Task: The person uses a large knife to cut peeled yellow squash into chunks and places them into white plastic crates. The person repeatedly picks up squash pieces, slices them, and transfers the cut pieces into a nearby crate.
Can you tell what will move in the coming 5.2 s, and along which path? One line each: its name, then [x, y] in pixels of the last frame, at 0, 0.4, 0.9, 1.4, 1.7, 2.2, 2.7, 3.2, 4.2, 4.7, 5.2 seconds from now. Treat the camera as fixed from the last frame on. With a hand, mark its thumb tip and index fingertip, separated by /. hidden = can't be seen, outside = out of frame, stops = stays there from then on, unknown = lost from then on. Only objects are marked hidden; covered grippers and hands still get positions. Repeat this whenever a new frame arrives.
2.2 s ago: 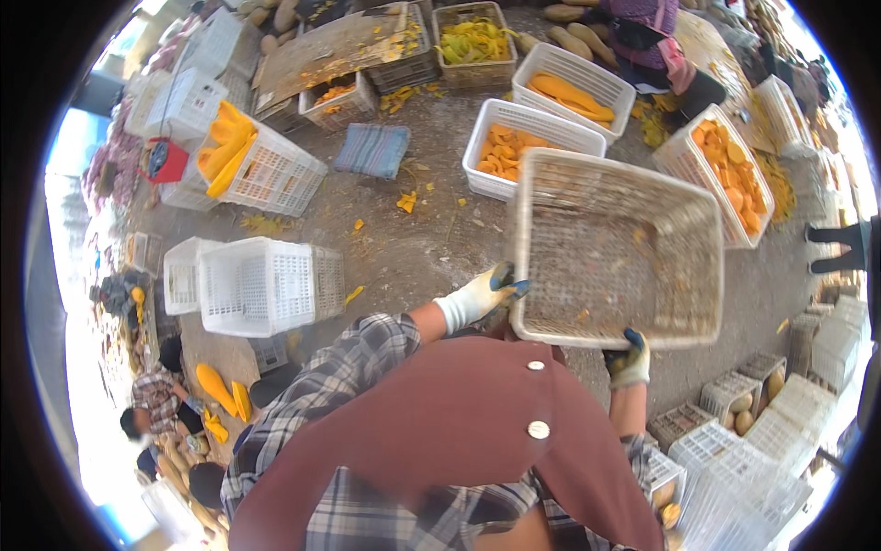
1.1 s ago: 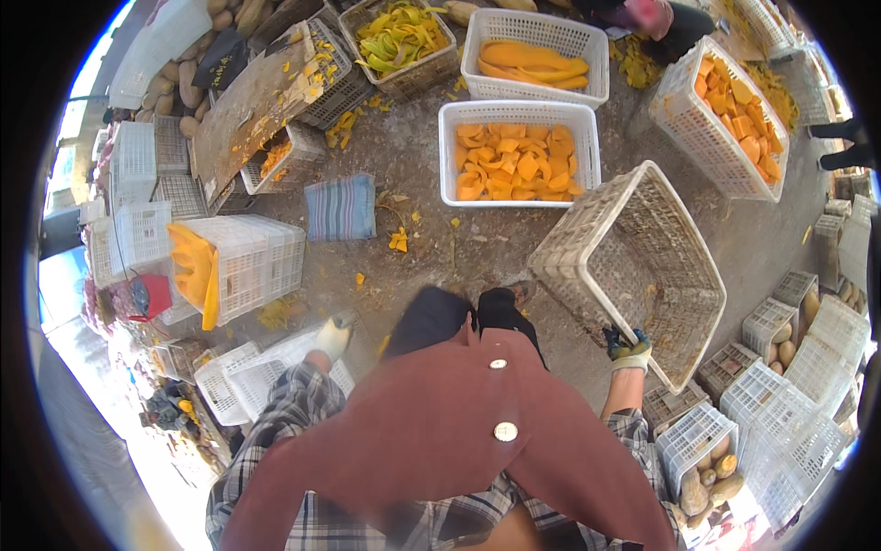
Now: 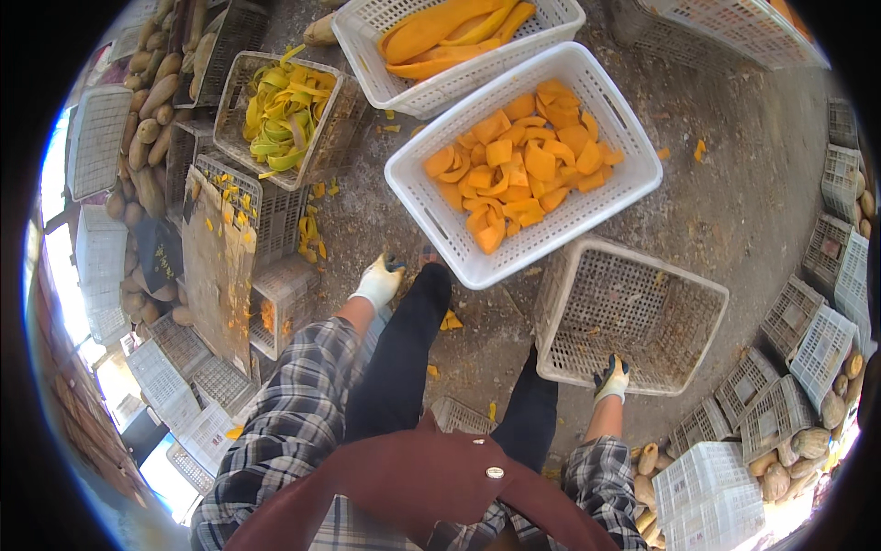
dirty beige empty crate: [630, 317] [614, 317] [614, 317] [614, 317] [614, 317] [614, 317] [614, 317] [614, 317] [669, 314] [603, 262] [567, 219]
white crate of squash chunks: [523, 163] [523, 163] [512, 165] [473, 185] [490, 188] [441, 199] [420, 195] [302, 175] [273, 139] [267, 146] [273, 140]
left hand: [401, 267]/[389, 254] [418, 238]/[401, 233] [452, 234]/[447, 227] [347, 226]/[358, 223] [281, 267]/[292, 259] [283, 255]/[287, 240] [295, 234]/[301, 233] [215, 289]/[221, 277] [225, 237]/[228, 233] [226, 233]/[230, 228] [233, 232]/[236, 226]
right hand: [617, 352]/[620, 353] [590, 257]/[595, 251] [645, 164]/[674, 160] [634, 163]/[647, 153] [619, 204]/[627, 199] [667, 287]/[675, 277] [715, 250]/[719, 240] [598, 30]/[606, 23] [615, 287]/[645, 287] [543, 213]/[569, 194] [468, 216]/[490, 187]

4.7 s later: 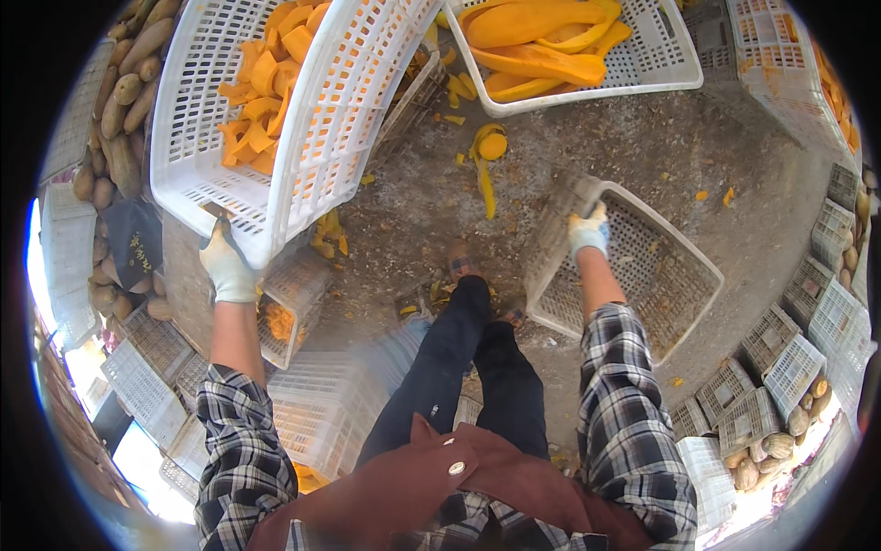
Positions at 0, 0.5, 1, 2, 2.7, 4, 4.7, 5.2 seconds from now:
dirty beige empty crate: [626, 271] [604, 229] [595, 193] stops
white crate of squash chunks: [282, 110] [295, 104] [295, 55] stops
left hand: [223, 216]/[227, 209] [234, 216]/[236, 207] [338, 356]/[322, 346] [532, 482]/[533, 476] [489, 489]/[488, 485] [392, 469]/[392, 463] [427, 440]/[422, 434] [416, 427]/[415, 423]
right hand: [575, 217]/[600, 201] [503, 212]/[527, 184] [584, 317]/[580, 286] [549, 329]/[538, 310] [591, 293]/[586, 278] [625, 385]/[629, 381] [687, 325]/[681, 330] [689, 295]/[683, 296]

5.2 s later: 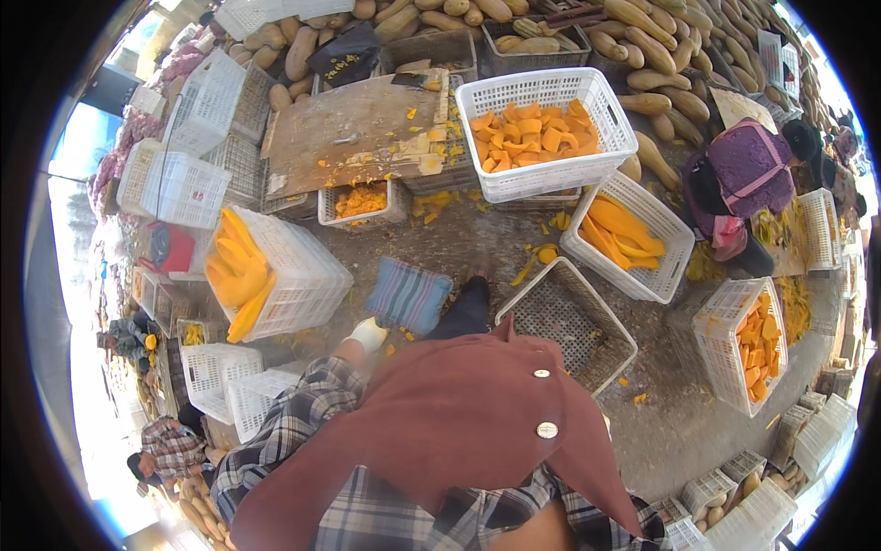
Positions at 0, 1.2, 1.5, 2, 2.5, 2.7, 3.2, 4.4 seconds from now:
cleaver with wooden handle: [414, 80] [414, 80] [414, 80] [416, 78] [399, 92] [396, 91] [479, 44] [499, 52]
peeled squash half: [606, 244] [606, 244] [606, 244] [606, 244] [606, 244] [606, 244] [606, 244] [584, 242]
left hand: [388, 329]/[383, 329] [359, 245]/[359, 248] [389, 185]/[380, 187] [432, 93]/[422, 96] [409, 104]/[402, 108] [396, 95]/[395, 96] [481, 60]/[479, 61] [494, 62]/[494, 65]
right hand: [582, 414]/[577, 415] [579, 295]/[585, 302] [597, 215]/[597, 224] [585, 187]/[607, 196] [579, 191]/[602, 201] [572, 188]/[593, 195] [563, 203]/[567, 210] [582, 240]/[580, 246]

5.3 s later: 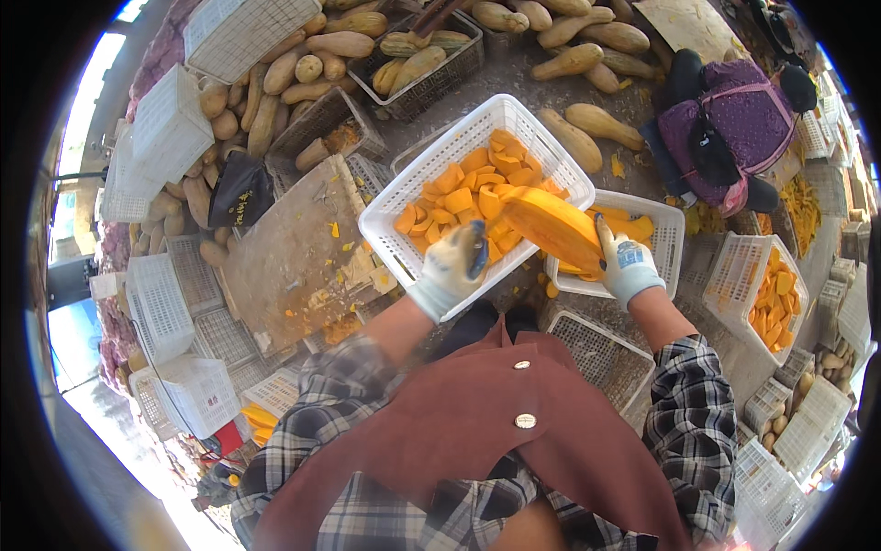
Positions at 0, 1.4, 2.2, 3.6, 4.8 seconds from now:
cleaver with wooden handle: [478, 241] [421, 176] [435, 187] [384, 224] [431, 234]
peeled squash half: [556, 229] [539, 230] [541, 247] [554, 189] [524, 197]
left hand: [475, 252]/[469, 230] [457, 249]/[448, 231] [450, 254]/[439, 235] [411, 281]/[401, 263] [451, 311]/[441, 303]
right hand: [606, 263]/[603, 221] [548, 237]/[565, 215] [538, 234]/[551, 220] [550, 290]/[546, 283] [519, 230]/[503, 223]

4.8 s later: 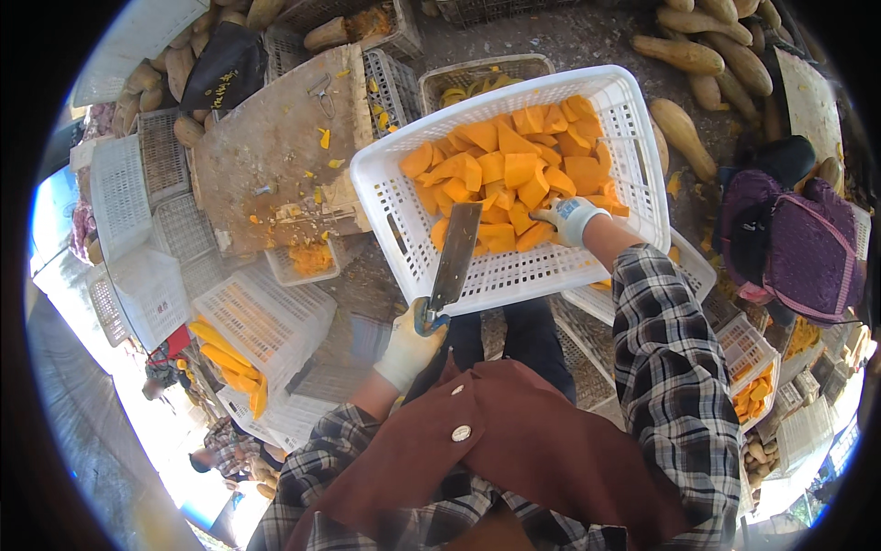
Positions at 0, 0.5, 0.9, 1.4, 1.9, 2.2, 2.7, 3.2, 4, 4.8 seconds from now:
cleaver with wooden handle: [454, 262] [466, 236] [514, 226] [499, 232] [499, 235] [472, 229] [459, 230] [448, 228] [472, 227] [520, 193]
peeled squash half: [585, 209] [566, 226] [585, 242] hidden hidden hidden hidden hidden hidden hidden
peeled squash half with long neck: hidden hidden hidden hidden [639, 246] [639, 246] [633, 238] [631, 238] [650, 283] [598, 336]
left hand: [443, 323]/[434, 306] [447, 309]/[437, 287] [491, 285]/[487, 265] [465, 272]/[459, 245] [488, 279]/[484, 274] [470, 279]/[466, 273] [461, 286]/[453, 280] [447, 287]/[439, 278] [469, 286]/[463, 274] [480, 309]/[467, 278]
right hand: [555, 234]/[539, 213] [596, 224]/[582, 203] [605, 244]/[607, 215] [656, 283]/[653, 267] [606, 349]/[606, 347] [602, 262]/[593, 262] [618, 229]/[615, 229] [600, 233]/[591, 239] [602, 294]/[602, 286] [597, 398]/[616, 368]

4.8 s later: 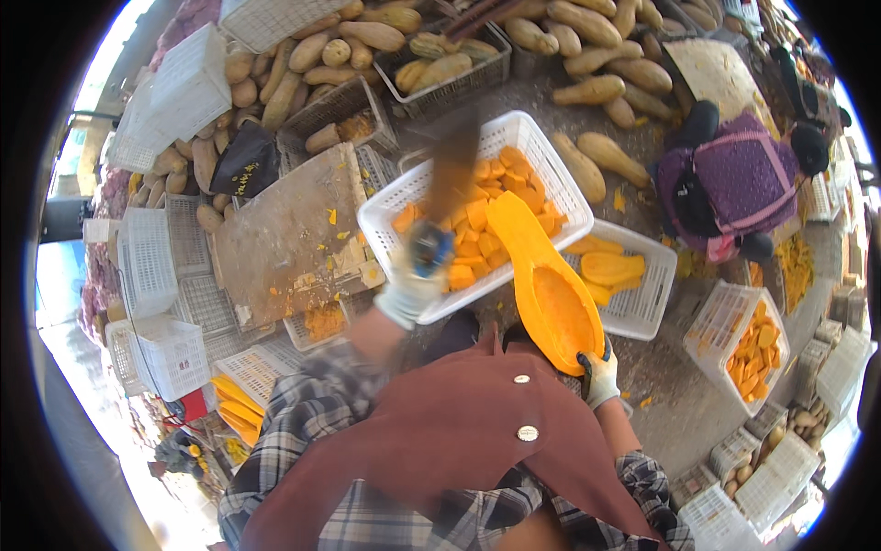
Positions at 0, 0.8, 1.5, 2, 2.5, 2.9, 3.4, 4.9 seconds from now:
cleaver with wooden handle: [450, 176] [451, 177] [483, 232] [434, 185] [479, 237] [442, 215] [490, 241] [393, 257]
peeled squash half with long neck: [548, 282] [545, 263] [532, 237] [529, 232] [522, 240] [527, 217] [529, 244] hidden
left hand: [445, 254]/[433, 234] [433, 246]/[422, 235] [455, 271]/[447, 256] [439, 263]/[430, 251] [455, 287]/[453, 285] [440, 270]/[436, 260] [457, 290]/[458, 282] [392, 305]/[385, 297]
right hand: [579, 355]/[589, 329] [585, 302]/[596, 275] [576, 255]/[577, 225] [560, 250]/[566, 229] [545, 260]/[550, 239] [552, 232]/[558, 213] [548, 233]/[552, 216] [607, 256]/[604, 261]

